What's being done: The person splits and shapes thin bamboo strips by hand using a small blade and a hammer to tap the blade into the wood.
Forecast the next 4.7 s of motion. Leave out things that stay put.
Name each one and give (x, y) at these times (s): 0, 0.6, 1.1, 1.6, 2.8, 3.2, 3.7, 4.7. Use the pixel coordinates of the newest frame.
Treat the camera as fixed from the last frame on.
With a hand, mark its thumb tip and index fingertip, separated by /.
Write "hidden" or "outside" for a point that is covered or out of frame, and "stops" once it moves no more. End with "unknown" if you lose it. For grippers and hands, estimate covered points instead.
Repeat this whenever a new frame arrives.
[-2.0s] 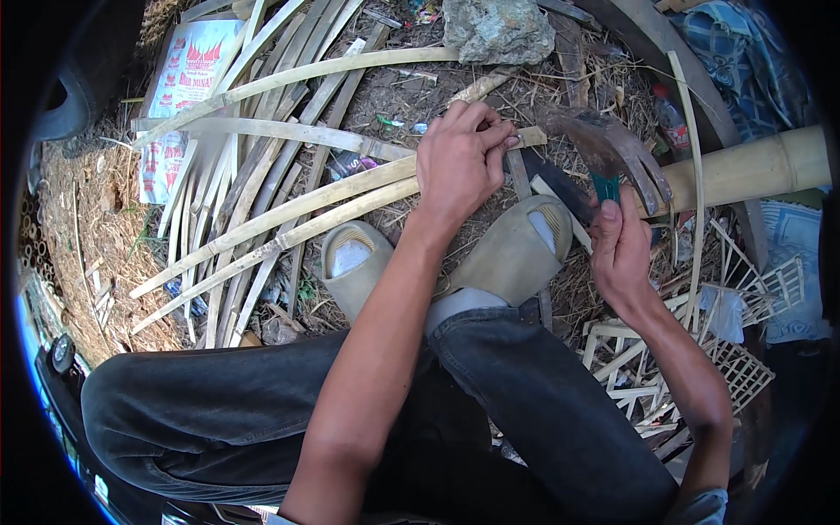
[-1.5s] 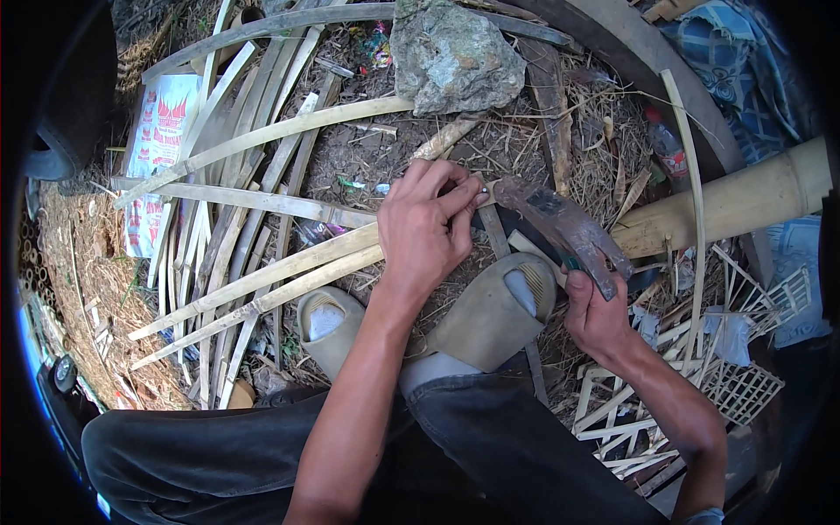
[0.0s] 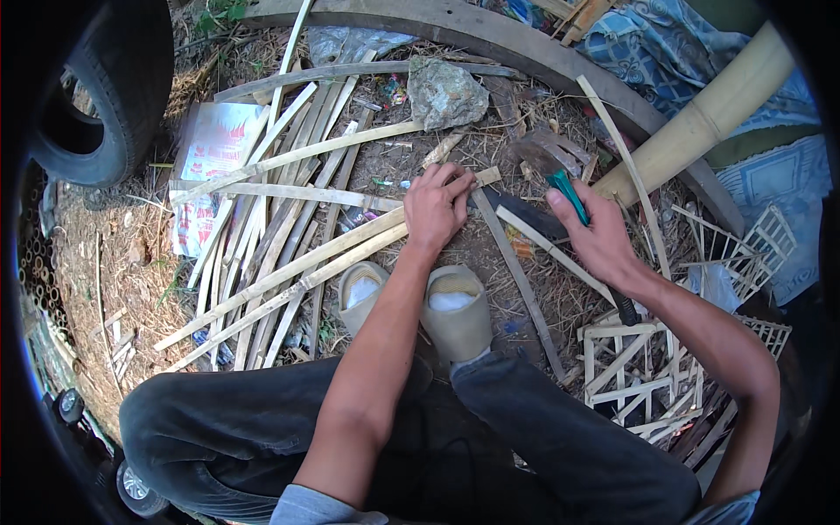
claw hammer with green and black handle: (567, 192) (513, 238) (514, 232) (522, 223) (508, 216) (528, 222) (521, 227) (521, 216)
right hand: (549, 198)/(562, 210) (509, 243)/(508, 240) (507, 236)/(504, 236) (514, 228)/(509, 231) (514, 222)/(510, 227) (514, 225)/(513, 222) (516, 232)/(505, 243) (509, 217)/(506, 224)

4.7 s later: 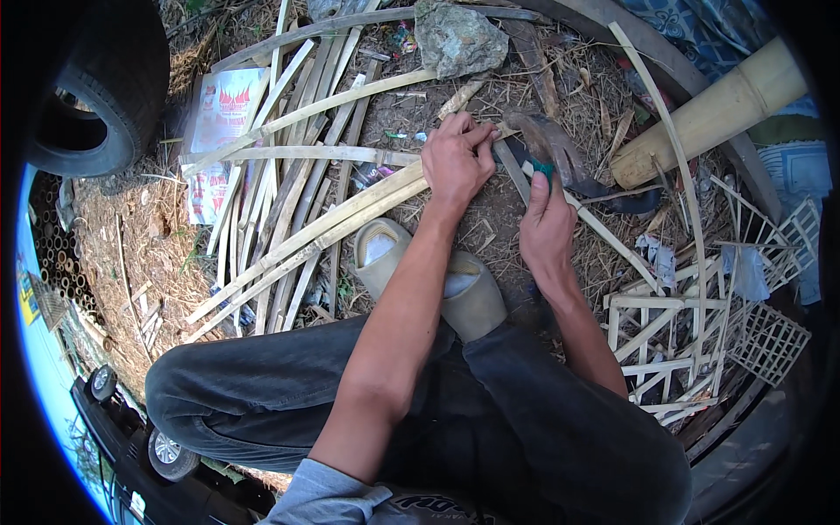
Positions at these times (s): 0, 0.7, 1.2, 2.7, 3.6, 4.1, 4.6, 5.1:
claw hammer with green and black handle: (543, 168) (556, 160) (549, 157) (557, 164) (535, 163) (545, 155) (560, 158) (531, 184)
right hand: (529, 169)/(528, 176) (537, 168)/(533, 176) (535, 167)/(529, 176) (532, 168)/(532, 174) (526, 176)/(530, 178) (538, 165)/(537, 172) (544, 170)/(537, 180) (525, 192)/(528, 192)

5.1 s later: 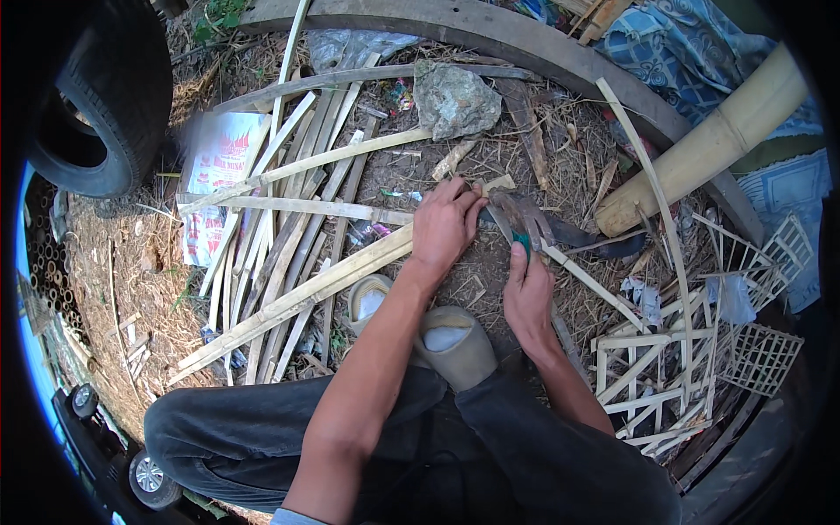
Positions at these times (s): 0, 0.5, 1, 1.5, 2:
claw hammer with green and black handle: (522, 240) (549, 236) (531, 234) (517, 228) (527, 225)
right hand: (517, 248)/(520, 247) (548, 249)/(530, 258) (529, 250)/(521, 262) (518, 238)/(513, 250) (533, 236)/(524, 252)

